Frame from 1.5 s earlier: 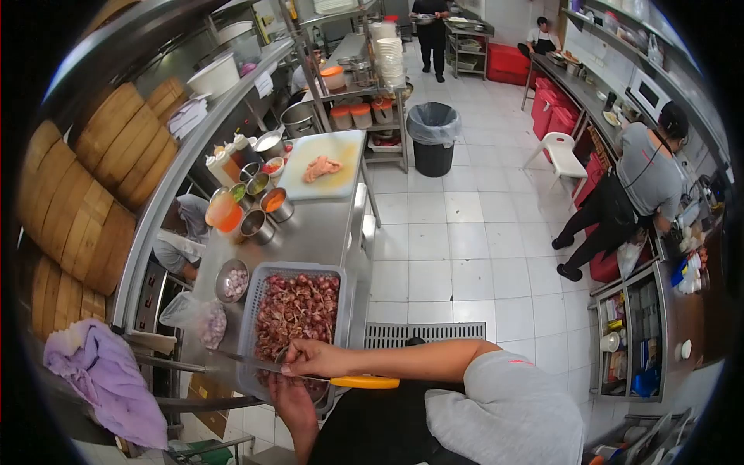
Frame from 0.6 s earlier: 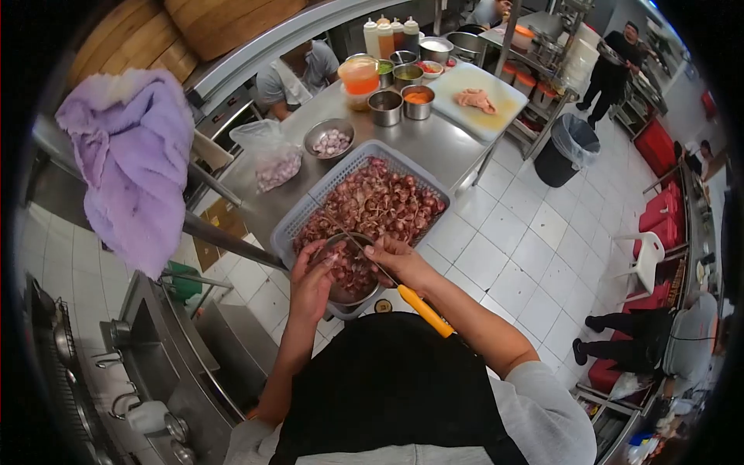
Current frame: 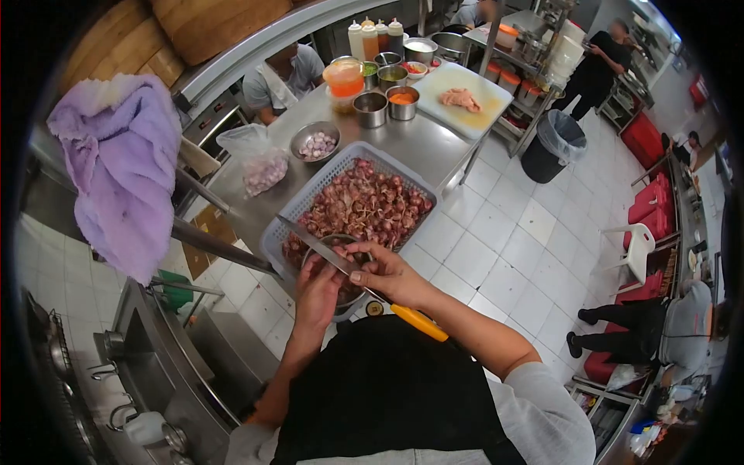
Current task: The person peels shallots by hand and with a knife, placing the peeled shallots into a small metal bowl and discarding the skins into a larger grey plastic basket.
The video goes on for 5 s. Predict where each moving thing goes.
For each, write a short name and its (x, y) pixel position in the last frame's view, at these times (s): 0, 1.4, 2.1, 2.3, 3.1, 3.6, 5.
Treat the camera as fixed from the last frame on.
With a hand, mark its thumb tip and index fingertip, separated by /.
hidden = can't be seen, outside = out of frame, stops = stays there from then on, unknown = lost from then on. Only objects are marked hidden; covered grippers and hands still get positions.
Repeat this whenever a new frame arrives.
yellow-handled knife: (358, 277) (369, 285) (349, 282) (353, 277) (360, 285) (364, 281) (362, 291)
small shallot: (337, 258) (324, 258) (330, 267) (332, 269) (335, 273) (336, 265) (332, 279)
left hand: (331, 263)/(329, 247) (318, 264)/(319, 249) (323, 275)/(325, 257) (324, 274)/(329, 258) (328, 280)/(328, 263) (327, 278)/(328, 258) (332, 289)/(326, 269)
right hand: (353, 277)/(347, 252) (355, 271)/(347, 257) (349, 295)/(343, 261) (357, 288)/(347, 253) (362, 283)/(350, 270) (364, 280)/(352, 258) (365, 295)/(347, 265)

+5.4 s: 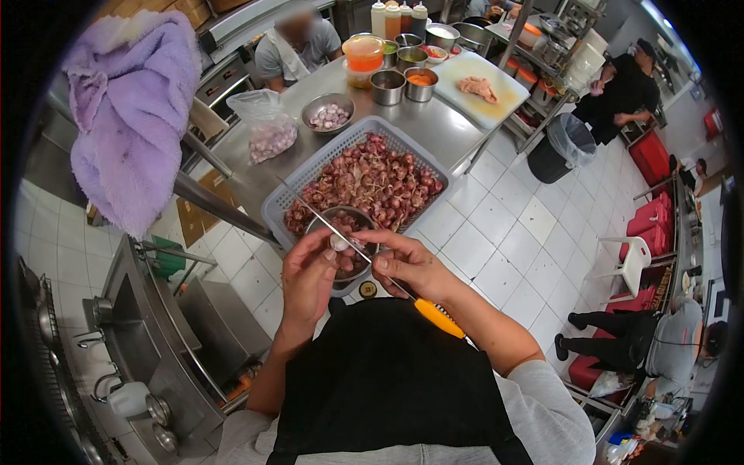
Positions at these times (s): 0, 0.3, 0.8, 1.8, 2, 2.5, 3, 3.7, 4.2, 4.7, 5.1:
yellow-handled knife: (372, 263) (378, 263) (365, 260) (374, 253) (375, 246) (359, 259) (384, 257) (366, 262) stops
right hand: (377, 263)/(355, 237) (378, 257)/(356, 233) (371, 272)/(356, 229) (378, 256)/(360, 231) (380, 251)/(364, 224) (365, 275)/(351, 232) (383, 247)/(358, 229) (371, 271)/(353, 235) (369, 269)/(351, 233) (367, 282)/(353, 234) (372, 268)/(352, 235)

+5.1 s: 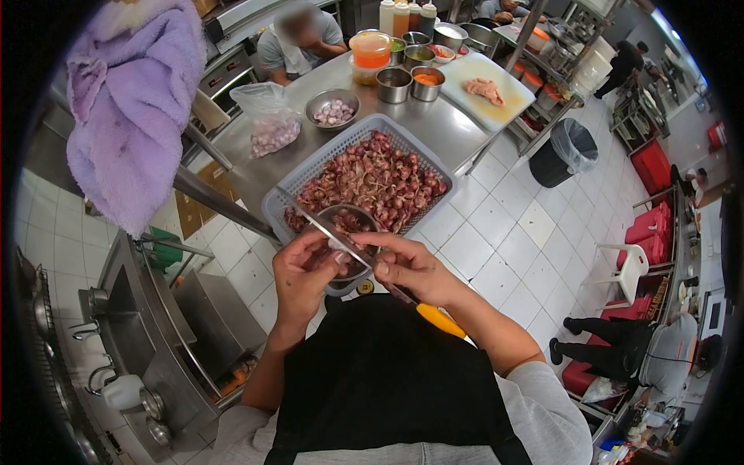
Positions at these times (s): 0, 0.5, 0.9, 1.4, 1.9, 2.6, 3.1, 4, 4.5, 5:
yellow-handled knife: (370, 266) (395, 246) (397, 265) (447, 284) (461, 288) (465, 284) (453, 258) (371, 239) (365, 237) (359, 243)
small shallot: (337, 244) (331, 236) (297, 223) (322, 126) hidden hidden hidden hidden hidden hidden
small shallot: hidden hidden hidden hidden hidden (387, 149) (389, 154) (359, 219) (370, 226) (345, 233)
left hand: (337, 254)/(336, 231) (323, 241)/(327, 220) (294, 229)/(290, 216) (320, 123)/(319, 124) (360, 148)/(364, 140) (392, 158)/(394, 146) (391, 157)/(390, 149) (354, 227)/(354, 207) (362, 240)/(362, 220) (344, 238)/(349, 223)
right hand: (377, 272)/(356, 237) (398, 242)/(373, 218) (381, 241)/(374, 219) (439, 262)/(428, 250) (459, 267)/(450, 256) (464, 275)/(457, 261) (452, 258)/(445, 241) (373, 262)/(376, 215) (370, 254)/(381, 227) (364, 253)/(371, 233)

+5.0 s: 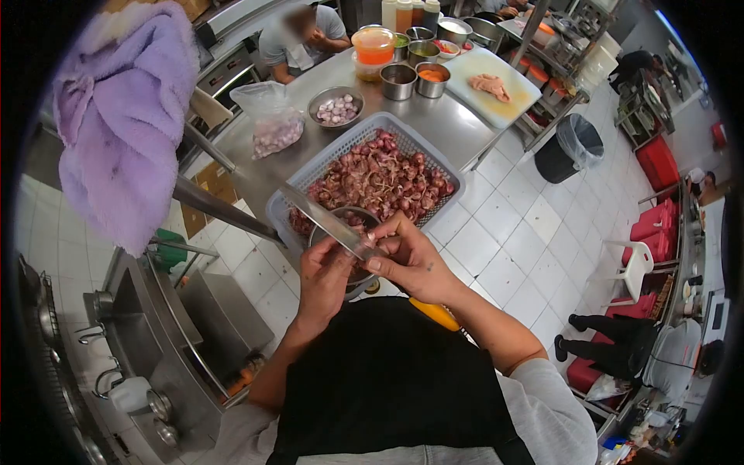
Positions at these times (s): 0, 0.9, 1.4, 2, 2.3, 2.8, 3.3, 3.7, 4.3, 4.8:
yellow-handled knife: (366, 252) (402, 261) (357, 257) (346, 260) (343, 256) (371, 256) (377, 240) (386, 266) (344, 268) (370, 278)
small shallot: (352, 241) (341, 245) (342, 236) (344, 240) (353, 247) (349, 251) (333, 247) (321, 243) (327, 244) (334, 257)
left hand: (351, 246)/(356, 230) (331, 247)/(338, 227) (331, 245)/(332, 225) (335, 256)/(335, 235) (344, 264)/(341, 247) (341, 257)/(340, 240) (330, 253)/(329, 233) (316, 252)/(315, 234) (319, 255)/(323, 239) (324, 260)/(334, 243)
right hand: (371, 262)/(378, 241) (386, 227)/(380, 229) (359, 268)/(354, 230) (350, 274)/(357, 240) (352, 272)/(363, 245) (367, 241)/(365, 248) (372, 226)/(369, 240) (361, 237)/(357, 232) (347, 286)/(341, 246) (364, 268)/(345, 254)

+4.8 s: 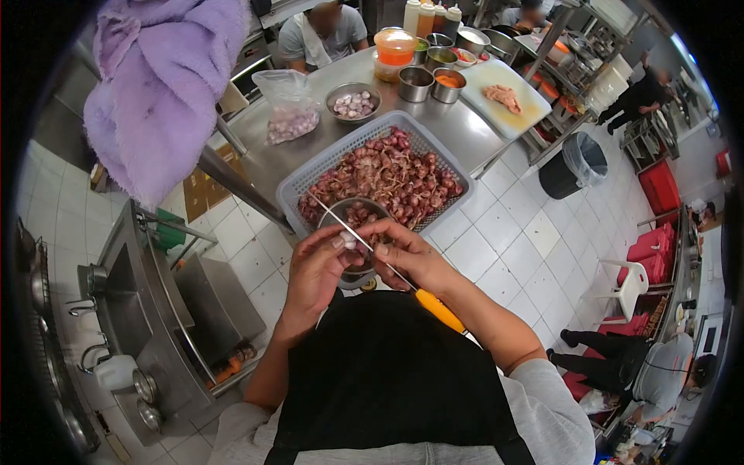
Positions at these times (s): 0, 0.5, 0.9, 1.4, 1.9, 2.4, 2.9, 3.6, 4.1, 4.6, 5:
yellow-handled knife: (384, 262) (382, 250) (364, 261) (383, 260) (401, 258) (378, 246) (361, 252) (388, 255) (397, 257) (386, 264) (387, 264)
left hand: (338, 241)/(349, 226) (336, 242)/(336, 226) (338, 247)/(335, 224) (342, 246)/(342, 227) (351, 252)/(355, 229) (332, 239)/(336, 219) (345, 244)/(336, 220) (349, 238)/(346, 222) (340, 233)/(344, 219) (340, 239)/(345, 228) (346, 239)/(349, 225)
right hand: (379, 251)/(361, 236) (383, 247)/(370, 227) (370, 276)/(359, 238) (381, 255)/(363, 233) (391, 242)/(370, 223) (382, 258)/(368, 222) (366, 268)/(355, 229) (383, 239)/(362, 219) (389, 239)/(370, 214) (383, 253)/(360, 228) (383, 252)/(361, 227)

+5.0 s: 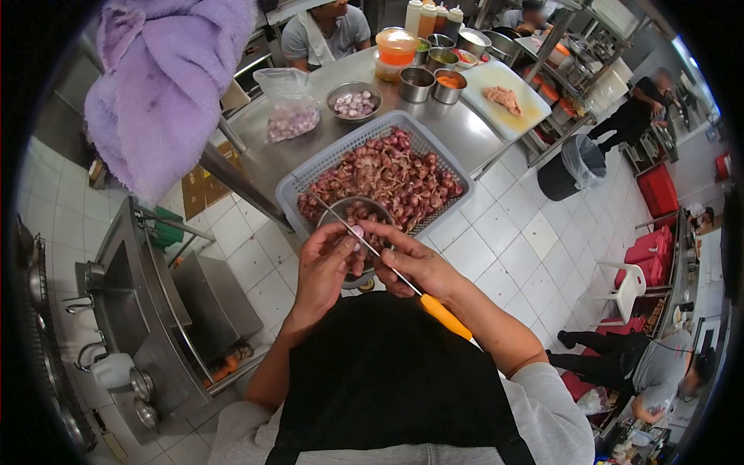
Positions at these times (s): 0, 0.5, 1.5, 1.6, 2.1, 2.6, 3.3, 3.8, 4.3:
yellow-handled knife: (388, 264) (386, 248) (390, 244) (398, 232) (417, 267) (452, 286) (377, 232) (384, 252) (398, 243)
small shallot: (356, 232) (360, 241) (351, 235) (349, 235) (329, 140) hidden hidden hidden hidden
small shallot clove: hidden hidden hidden hidden hidden hidden (345, 221) (371, 220) (368, 232)
left hand: (347, 238)/(351, 224) (351, 235)/(362, 226) (349, 234)/(358, 224) (349, 234)/(357, 224) (335, 137)/(334, 136) (347, 105)/(354, 100) (348, 224)/(349, 203) (360, 229)/(360, 204) (363, 235)/(368, 212)
right hand: (385, 252)/(363, 226) (393, 237)/(365, 223) (392, 235)/(368, 220) (404, 222)/(380, 209) (405, 245)/(395, 228) (442, 253)/(433, 245) (386, 255)/(378, 209) (391, 275)/(389, 222) (404, 257)/(394, 217)

